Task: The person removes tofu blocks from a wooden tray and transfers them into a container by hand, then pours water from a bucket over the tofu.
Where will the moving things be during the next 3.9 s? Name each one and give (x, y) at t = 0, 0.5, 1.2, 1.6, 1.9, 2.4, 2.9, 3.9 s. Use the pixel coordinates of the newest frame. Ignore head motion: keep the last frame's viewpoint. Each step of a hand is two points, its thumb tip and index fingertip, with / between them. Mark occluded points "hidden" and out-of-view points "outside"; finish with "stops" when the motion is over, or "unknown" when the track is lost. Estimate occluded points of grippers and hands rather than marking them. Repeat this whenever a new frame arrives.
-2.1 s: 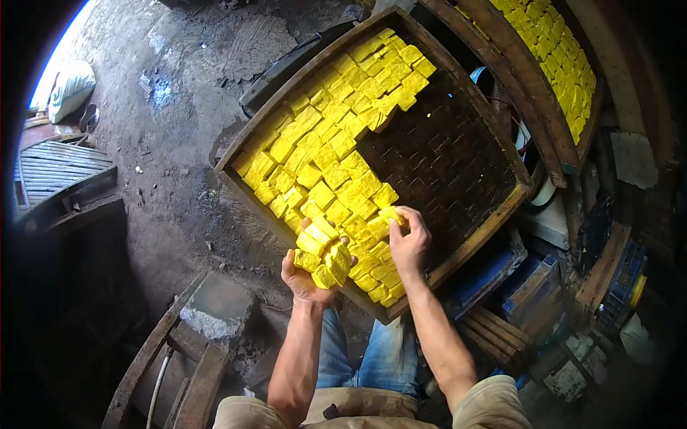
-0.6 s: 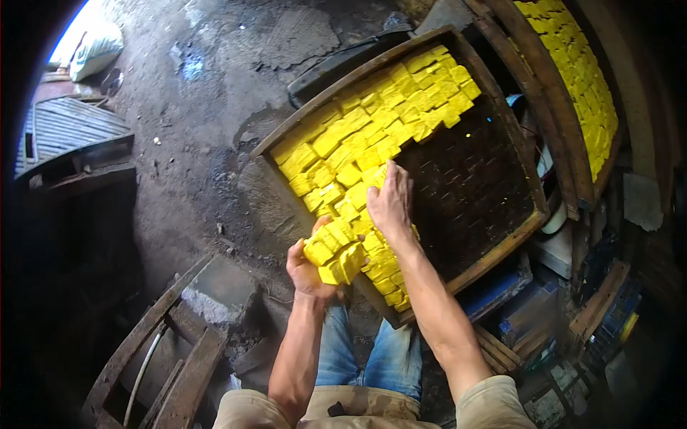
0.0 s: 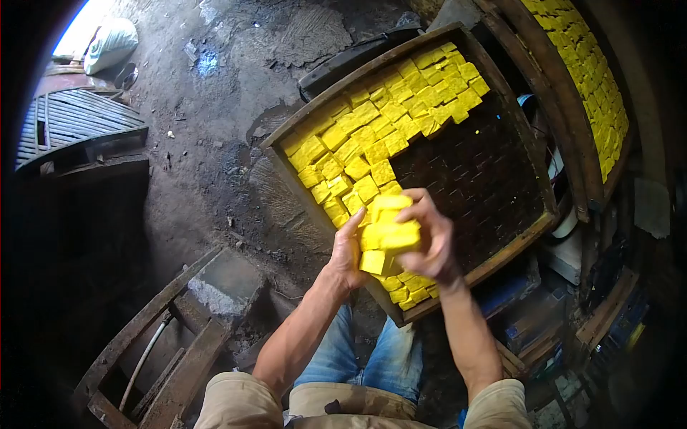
stack of yellow tofu blocks: (378, 249) (358, 269) (331, 270) (323, 269) (319, 271) (319, 277) (370, 297) (485, 319)
handful of yellow tofu blocks: hidden (413, 227) (397, 219) (377, 194) (387, 198) (367, 172) (410, 184) hidden
left hand: (360, 209)/(388, 211) (343, 246)/(372, 240) (308, 252)/(338, 241) (298, 252)/(328, 238) (293, 252)/(327, 237) (293, 261)/(328, 242) (355, 278)/(383, 270) (486, 307)/(483, 307)
right hand: (399, 256)/(399, 218) (413, 232)/(427, 217) (398, 222)/(409, 202) (381, 201)/(393, 182) (384, 196)/(389, 187) (367, 178)/(390, 160) (418, 195)/(408, 178) (481, 252)/(486, 245)

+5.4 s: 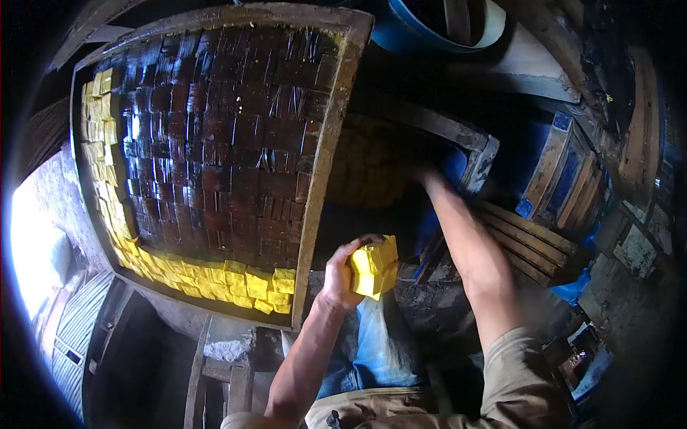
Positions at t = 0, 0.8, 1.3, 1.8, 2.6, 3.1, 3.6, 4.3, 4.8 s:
stack of yellow tofu blocks: (374, 266) (364, 274) (385, 277) (358, 316) (382, 216) hidden hidden hidden hidden
stack of yellow tofu blocks: hidden hidden hidden hidden hidden hidden (271, 312) (247, 304) (226, 306)
left hand: (355, 239)/(379, 240) (339, 254)/(366, 247) (379, 255)/(383, 235) (360, 315)/(365, 286) (360, 226)/(347, 202) (362, 323)/(352, 285) (255, 362)/(261, 353) (220, 326)/(221, 317) (211, 323)/(212, 313)
right hand: (400, 146)/(399, 147) (391, 157)/(402, 149) (393, 258)/(382, 233) (326, 189)/(324, 173) (376, 231)/(371, 199) (349, 166)/(352, 143) (338, 318)/(339, 307) (253, 304)/(250, 300) (237, 311)/(230, 289)

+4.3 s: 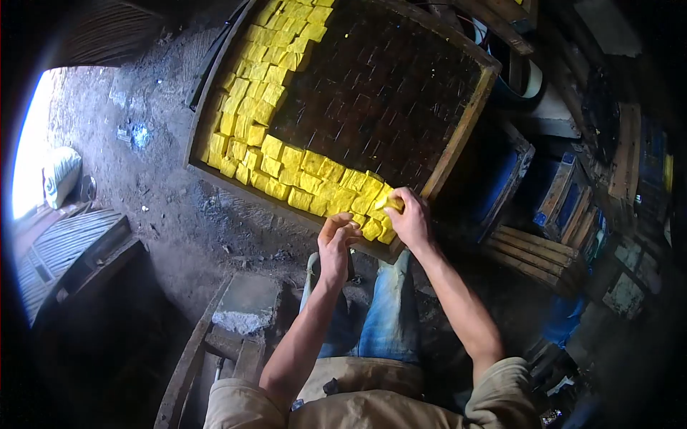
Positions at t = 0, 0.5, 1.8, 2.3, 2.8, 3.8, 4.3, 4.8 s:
stack of yellow tofu blocks: (390, 202) (372, 197) (340, 212) (296, 226) (284, 234) (276, 237) (285, 228) (289, 252)
handful of yellow tofu blocks: hidden hidden hidden (383, 231) (373, 223) (330, 207) (338, 225) hidden
left hand: (346, 224)/(349, 217) (334, 221)/(337, 213) (313, 201)/(336, 182) (273, 220)/(288, 193) (263, 231)/(280, 203) (257, 236)/(269, 213) (268, 228)/(275, 205) (260, 248)/(274, 225)
right hand: (386, 209)/(393, 199) (375, 209)/(381, 184) (354, 223)/(353, 190) (383, 228)/(385, 217) (372, 228)/(375, 207) (333, 217)/(338, 189) (338, 232)/(333, 214) (388, 234)/(386, 219)

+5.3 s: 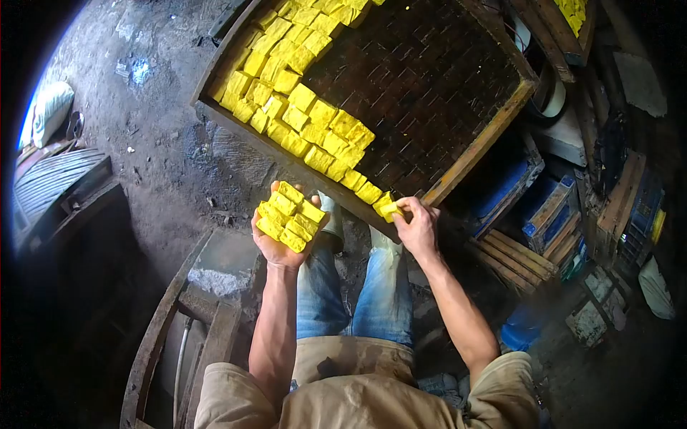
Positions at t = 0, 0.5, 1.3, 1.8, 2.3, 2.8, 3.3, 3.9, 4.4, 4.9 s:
stack of yellow tofu blocks: (290, 217) (286, 218) (280, 225) (285, 228) (284, 230) (287, 227) (313, 221) (374, 236) (312, 240) (265, 213)
handful of yellow tofu blocks: (390, 210) (383, 208) (369, 194) (361, 200) (348, 186) (340, 188) (367, 189) (396, 221) hidden hidden
handful of yellow tofu blocks: hidden hidden hidden hidden hidden hidden hidden (360, 144) (347, 143) (323, 132)
left hand: (255, 208)/(275, 182) (254, 211)/(271, 185) (247, 220)/(263, 191) (250, 219)/(269, 192) (251, 221)/(270, 195) (253, 218)/(276, 196) (285, 197)/(315, 190) (355, 207)/(386, 199) (278, 232)/(308, 205) (233, 204)/(265, 181)
right hand: (394, 216)/(400, 206) (390, 217)/(387, 202) (374, 199)/(377, 176) (360, 207)/(358, 189) (348, 192)/(352, 169) (337, 197)/(339, 167) (375, 198)/(363, 181) (388, 250)/(381, 215) (348, 145)/(347, 137) (329, 141)/(331, 117)

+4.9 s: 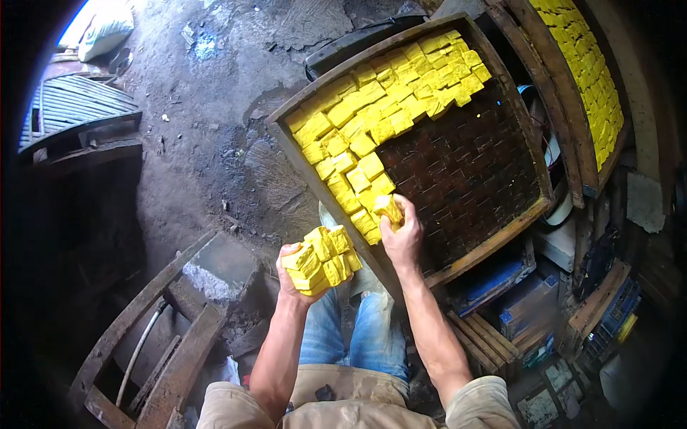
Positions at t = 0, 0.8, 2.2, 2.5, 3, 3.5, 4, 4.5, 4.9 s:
stack of yellow tofu blocks: (320, 260) (294, 226) (487, 309) (474, 304) (476, 304) (469, 305) (475, 305) (474, 311) (473, 310)
handful of yellow tofu blocks: (388, 209) (367, 165) hidden hidden hidden hidden hidden hidden hidden
left hand: (293, 242)/(327, 232) (267, 208)/(301, 198) (487, 300)/(485, 294) (473, 293)/(472, 288) (469, 277)/(485, 292) (471, 289)/(468, 293) (478, 287)/(476, 294) (487, 299)/(473, 284) (480, 305)/(476, 289)
right hand: (387, 216)/(396, 198) (369, 170)/(385, 154) (440, 243)/(444, 238) (450, 253)/(452, 248) (472, 318)/(482, 299) (448, 259)/(453, 251) (489, 292)/(483, 282) (500, 287)/(493, 278) (456, 258)/(462, 249)

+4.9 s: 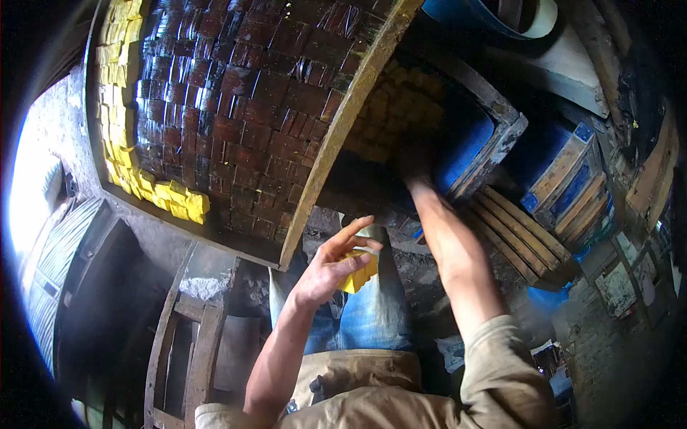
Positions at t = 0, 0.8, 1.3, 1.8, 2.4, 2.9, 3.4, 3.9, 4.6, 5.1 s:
stack of yellow tofu blocks: (357, 270) (344, 276) (376, 261) hidden hidden hidden hidden hidden hidden hidden
left hand: (369, 258)/(370, 220) (350, 269)/(359, 234) (361, 235)/(370, 201) (368, 215)/(377, 187) (263, 280)/(282, 240) (107, 233)/(116, 202) (77, 195)/(87, 173) (71, 184)/(81, 162) (64, 172)/(73, 149) unknown
right hand: (393, 149)/(399, 132) (373, 142)/(378, 129) (359, 284)/(380, 227) (414, 139)/(415, 115) (472, 123)/(470, 108) (123, 28)/(132, 5) unknown

